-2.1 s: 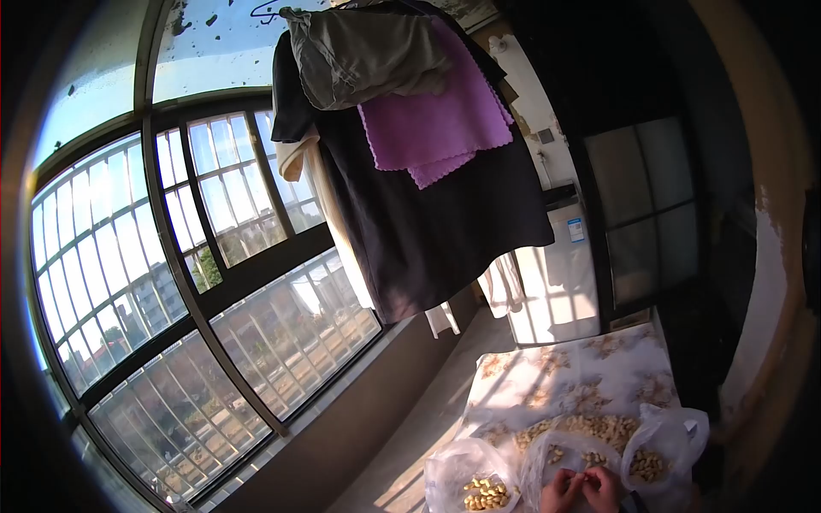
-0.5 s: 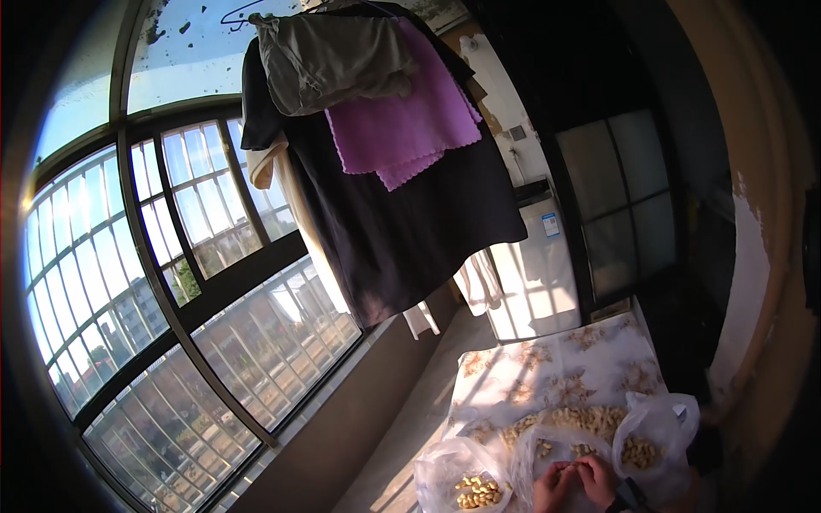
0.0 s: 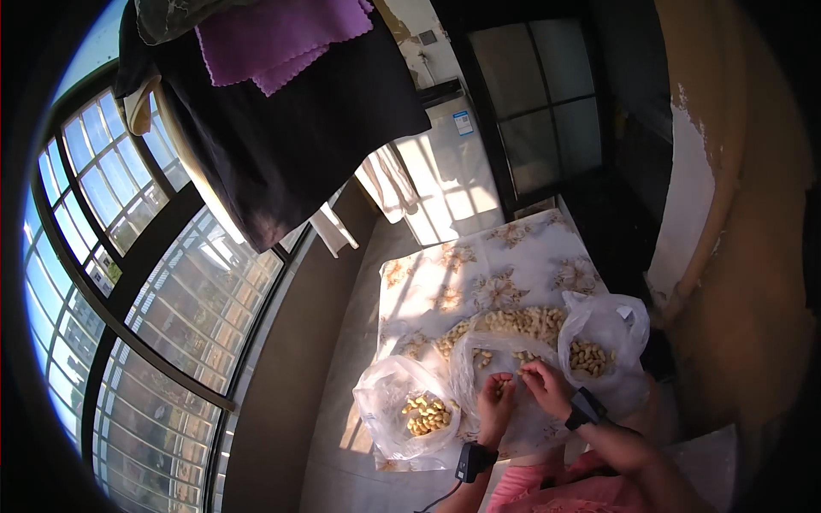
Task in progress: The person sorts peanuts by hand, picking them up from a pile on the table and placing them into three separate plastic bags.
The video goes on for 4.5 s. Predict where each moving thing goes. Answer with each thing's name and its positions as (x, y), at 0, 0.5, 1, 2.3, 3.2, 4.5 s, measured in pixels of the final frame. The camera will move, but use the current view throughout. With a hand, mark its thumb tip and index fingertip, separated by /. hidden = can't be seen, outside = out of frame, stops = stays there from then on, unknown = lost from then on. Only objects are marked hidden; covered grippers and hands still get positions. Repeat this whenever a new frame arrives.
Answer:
left hand: (512, 380)/(511, 377) (514, 379)/(514, 372) (509, 385)/(509, 381) (577, 373)/(575, 363) (460, 404)/(454, 401) (457, 419)/(451, 418)

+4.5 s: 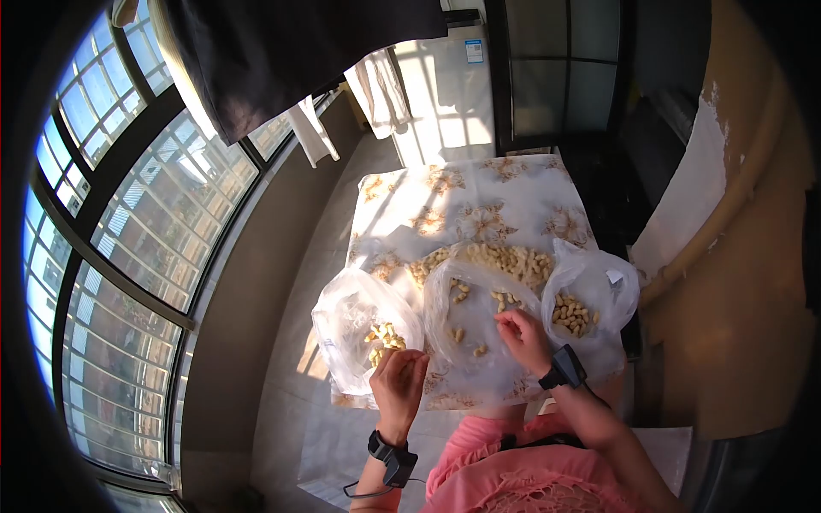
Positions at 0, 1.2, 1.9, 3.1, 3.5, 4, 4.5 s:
left hand: (426, 358)/(420, 356) (490, 329)/(484, 322) (482, 336)/(479, 332) (482, 335)/(480, 332) (480, 334)/(478, 333) (482, 335)/(480, 334) (484, 336)/(482, 328)
right hand: (502, 325)/(500, 319) (497, 337)/(493, 324) (496, 333)/(497, 325) (487, 342)/(493, 332) (489, 345)/(491, 335) (491, 341)/(493, 332) (494, 337)/(493, 330)

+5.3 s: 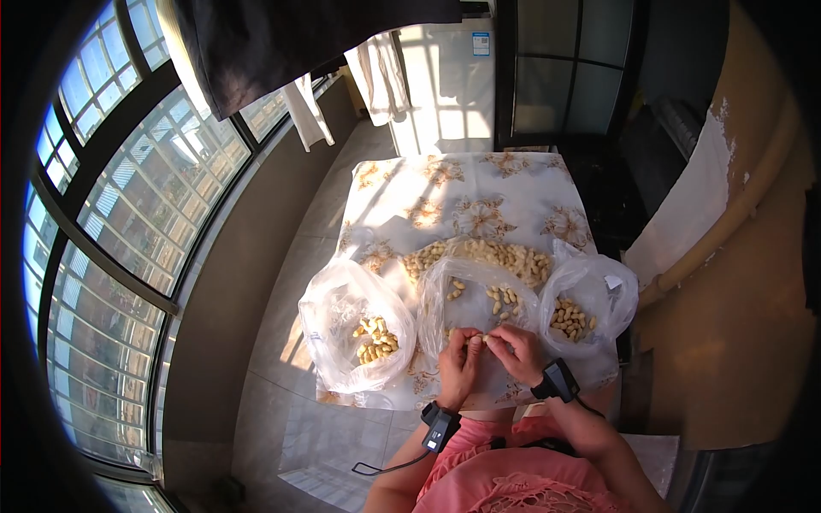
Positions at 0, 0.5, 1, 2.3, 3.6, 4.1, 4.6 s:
peanut in shell: (484, 337) (487, 341) (465, 353) hidden hidden hidden hidden
left hand: (478, 336)/(477, 333) (478, 337)/(475, 340) (449, 352)/(448, 349) (485, 354)/(478, 345) (487, 351)/(478, 341) (480, 345)/(474, 342) (480, 342)/(475, 341)

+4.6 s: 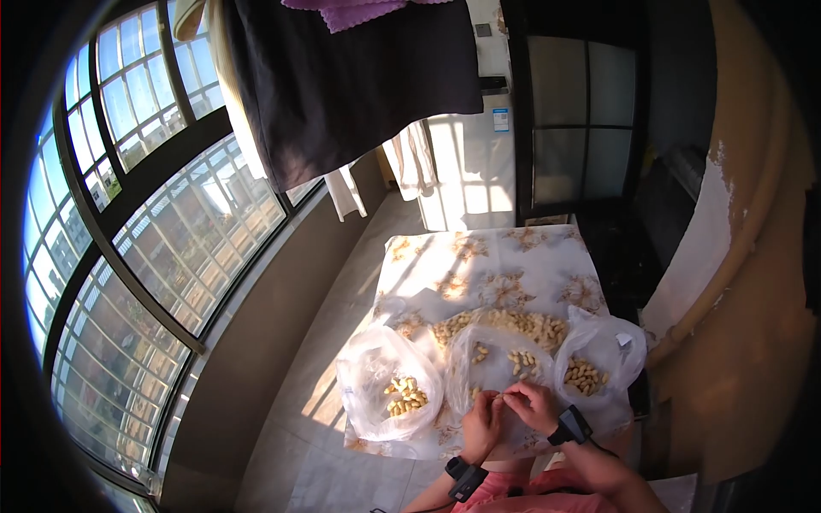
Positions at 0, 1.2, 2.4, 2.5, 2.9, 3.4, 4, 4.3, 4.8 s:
left hand: (501, 397)/(496, 397) (499, 398)/(496, 392) (497, 396)/(494, 391) (496, 396)/(493, 392) (499, 397)/(498, 388) (489, 409)/(487, 401) (362, 397)/(343, 391) (373, 408)/(352, 416) (357, 394)/(351, 396)
right hand: (506, 398)/(507, 393) (506, 397)/(507, 393) (508, 393)/(506, 385) (509, 392)/(505, 385) (511, 391)/(508, 390) (513, 387)/(507, 390) (511, 389)/(508, 390) (510, 390)/(510, 387) (435, 449)/(424, 421)

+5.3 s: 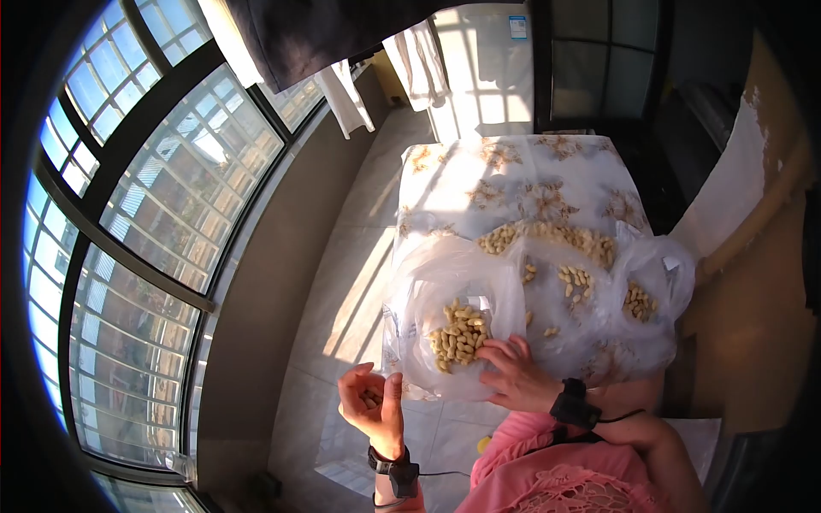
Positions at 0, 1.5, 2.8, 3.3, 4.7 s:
left hand: (396, 369)/(375, 366) (451, 349)/(448, 334) (456, 363)/(454, 354) (446, 348)/(442, 330) (448, 353)/(445, 341)
right hand: (490, 398)/(486, 381) (483, 382)/(476, 361) stops

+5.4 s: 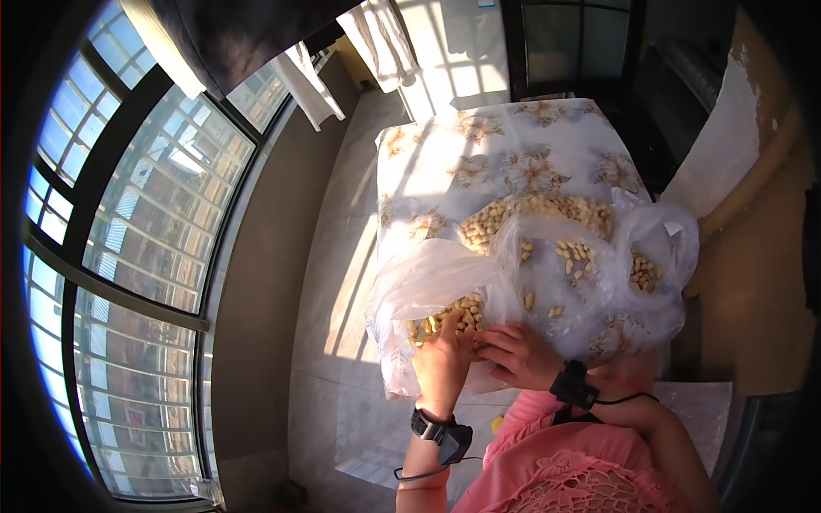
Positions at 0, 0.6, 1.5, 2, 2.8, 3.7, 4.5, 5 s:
white plastic bag of darker peanuts: (654, 259) (654, 259) (654, 259) (654, 259) (660, 275) stops
left hand: (471, 331)/(462, 319) (469, 335)/(467, 321) (510, 366)/(508, 359) (606, 347)/(606, 341) (626, 324)/(626, 305) (624, 318)/(621, 305) stops
right hand: (494, 371)/(481, 354) (495, 372)/(479, 353) (535, 362)/(531, 351) (649, 327)/(656, 298) (643, 298)/(641, 291) (652, 287)/(649, 274) (658, 287)/(659, 279) (661, 291)/(668, 288)

